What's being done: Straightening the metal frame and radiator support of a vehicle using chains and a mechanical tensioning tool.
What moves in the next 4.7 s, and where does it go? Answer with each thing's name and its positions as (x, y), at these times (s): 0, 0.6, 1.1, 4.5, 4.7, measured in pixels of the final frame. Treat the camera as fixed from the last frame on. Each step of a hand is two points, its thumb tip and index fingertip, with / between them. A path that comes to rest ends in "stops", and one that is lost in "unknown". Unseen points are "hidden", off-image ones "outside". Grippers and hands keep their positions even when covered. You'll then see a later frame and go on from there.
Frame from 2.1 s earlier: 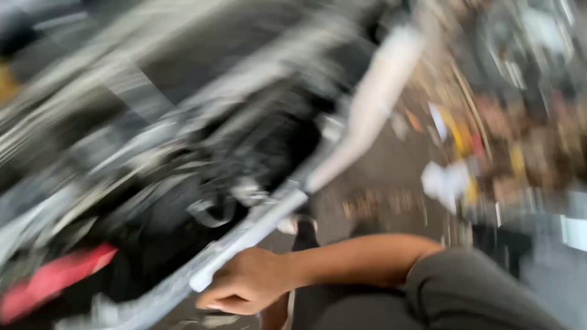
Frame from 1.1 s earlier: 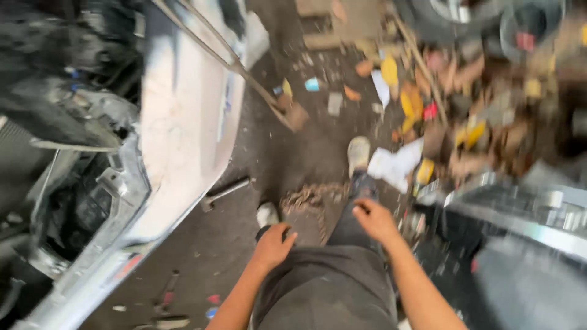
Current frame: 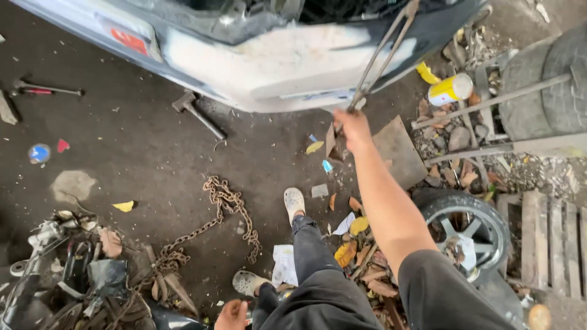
rusty steel chain: (204, 228) (204, 228) (204, 228) (221, 296) outside
turnbuckle with rusty end plate: (360, 93) (371, 69) (385, 79) hidden (345, 90)
left hand: (247, 298)/(241, 299) (303, 146)/(304, 127) (343, 156)/(325, 140) (181, 327)/(203, 320) outside
right hand: (335, 111)/(341, 108) (327, 120)/(326, 112) (348, 133)/(350, 140) unknown

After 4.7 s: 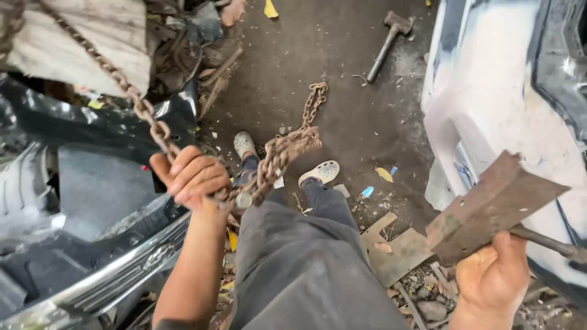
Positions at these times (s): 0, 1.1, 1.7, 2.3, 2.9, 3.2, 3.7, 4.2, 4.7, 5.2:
rusty steel chain: (234, 195) (240, 187) (277, 144) (317, 129) (289, 170) (293, 177) (197, 159) (143, 161) (143, 184) (135, 199)
turnbuckle with rusty end plate: (541, 240) (583, 260) (586, 258) (578, 244) (519, 198) (513, 200) (387, 166) stops
left hand: (150, 158)/(173, 177) (188, 146)/(202, 157) (238, 121)/(244, 126) (300, 108)/(312, 111) (261, 158)/(275, 146) (263, 163)/(278, 156) (173, 132)/(213, 139) (126, 178)/(134, 169) (147, 209)/(134, 197) (145, 217)/(131, 216)
right hand: (498, 235)/(510, 200) (504, 235)/(508, 198) (516, 232)/(499, 194) (500, 218)/(504, 188) (465, 171)/(464, 167) (461, 171)/(460, 169) (250, 174)/(243, 124) (155, 140)/(154, 156) (141, 198)/(158, 157) (141, 211)/(140, 180)

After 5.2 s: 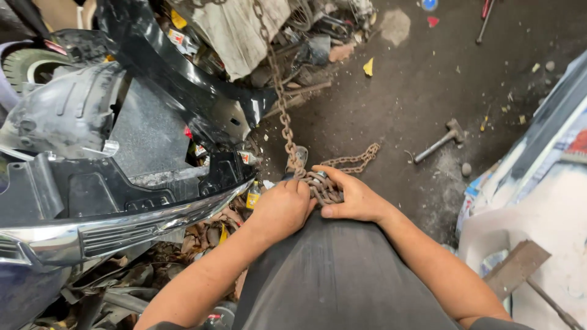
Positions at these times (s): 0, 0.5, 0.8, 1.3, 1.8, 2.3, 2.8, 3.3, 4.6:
rusty steel chain: (317, 186) (291, 150) (282, 132) (284, 125) (285, 123) (288, 119) (286, 115) (285, 121) (293, 122)
left hand: (313, 203)/(299, 196) (280, 169)/(279, 159) (266, 139)/(266, 125) (270, 113)/(266, 125) (273, 104)/(271, 111) (273, 111)/(280, 115) (268, 114)/(274, 103) (273, 114)/(272, 126) (285, 116)/(281, 126)
right hand: (323, 199)/(313, 170) (293, 141)/(278, 148) (293, 119)/(276, 127) (300, 113)/(280, 119) (299, 105)/(280, 107) (300, 102)/(281, 105) (304, 103)/(283, 107) (303, 100)/(281, 105) (308, 100)/(287, 104)

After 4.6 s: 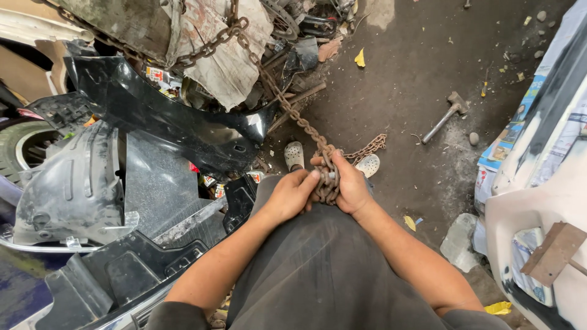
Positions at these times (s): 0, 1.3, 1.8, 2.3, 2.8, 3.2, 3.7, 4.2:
rusty steel chain: (327, 179) (320, 186) (322, 185) (324, 182) (355, 177) (395, 162) (360, 168) (334, 160)
left hand: (319, 177)/(315, 184) (305, 167)/(316, 167) (307, 168)/(316, 171) (307, 148)/(318, 164) (364, 130)/(361, 143) (372, 106)/(378, 127) (371, 188)/(367, 170) (349, 202)/(336, 173)
right hand: (337, 153)/(316, 161) (330, 158)/(309, 166) (331, 157)/(310, 166) (336, 159)/(315, 167) (369, 193)/(358, 180) (428, 169)/(409, 154) (379, 170)/(369, 170) (335, 165)/(332, 173)

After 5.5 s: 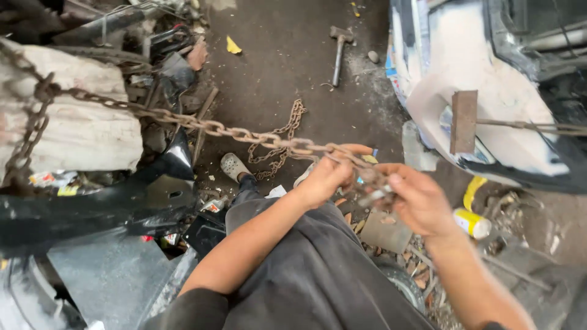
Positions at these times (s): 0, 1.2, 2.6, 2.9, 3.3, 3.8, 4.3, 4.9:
rusty steel chain: (335, 154) (339, 144) (535, 151) (541, 178) (518, 181) (498, 180) (499, 175) (506, 147)
turnbuckle with rusty end plate: (516, 125) (516, 125) (503, 154) (510, 164) (507, 167) (504, 165) (502, 167) (490, 165)
left hand: (351, 176)/(360, 165) (336, 37)/(369, 69) (482, 154)/(468, 148) (529, 164)/(496, 164) (531, 198)/(505, 171) (529, 199)/(505, 177) (525, 203)/(504, 182) (511, 197)/(498, 172)
right hand: (397, 178)/(378, 172) (367, 195)/(371, 191) (544, 146)/(555, 156) (586, 169)/outside (528, 172)/(532, 183) (475, 183)/(484, 174) (534, 207)/(519, 194) (508, 165)/(476, 172)

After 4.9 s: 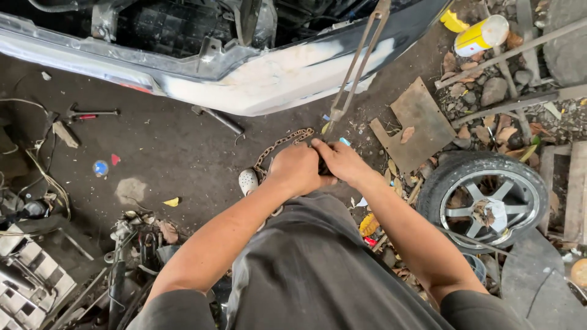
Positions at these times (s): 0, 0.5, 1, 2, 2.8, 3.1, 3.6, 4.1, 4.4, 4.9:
rusty steel chain: (295, 139) (304, 183) (293, 152) (229, 160) (273, 161) (263, 187) (263, 200) (262, 196) (257, 199) (256, 200)
turnbuckle with rusty end plate: (338, 112) (330, 115) (326, 111) (291, 112) (254, 116) (283, 110) (297, 93) (299, 108) (285, 118) (292, 105)
left hand: (335, 184)/(312, 167) (291, 139)/(282, 133) (266, 142)/(264, 135) (288, 175)/(288, 166) (237, 186)/(230, 176) (225, 175)/(223, 170) (226, 202)/(220, 197) (248, 215)/(249, 203) (243, 213)/(240, 200) (235, 216)/(226, 211)
right hand: (316, 143)/(318, 160) (318, 145)/(312, 158) (315, 147)/(307, 148) (300, 143)/(300, 130) (262, 218)/(256, 205) (239, 214)/(234, 225) (242, 221)/(236, 241) (247, 225)/(244, 217) (255, 223)/(241, 236) (247, 229)/(239, 243)

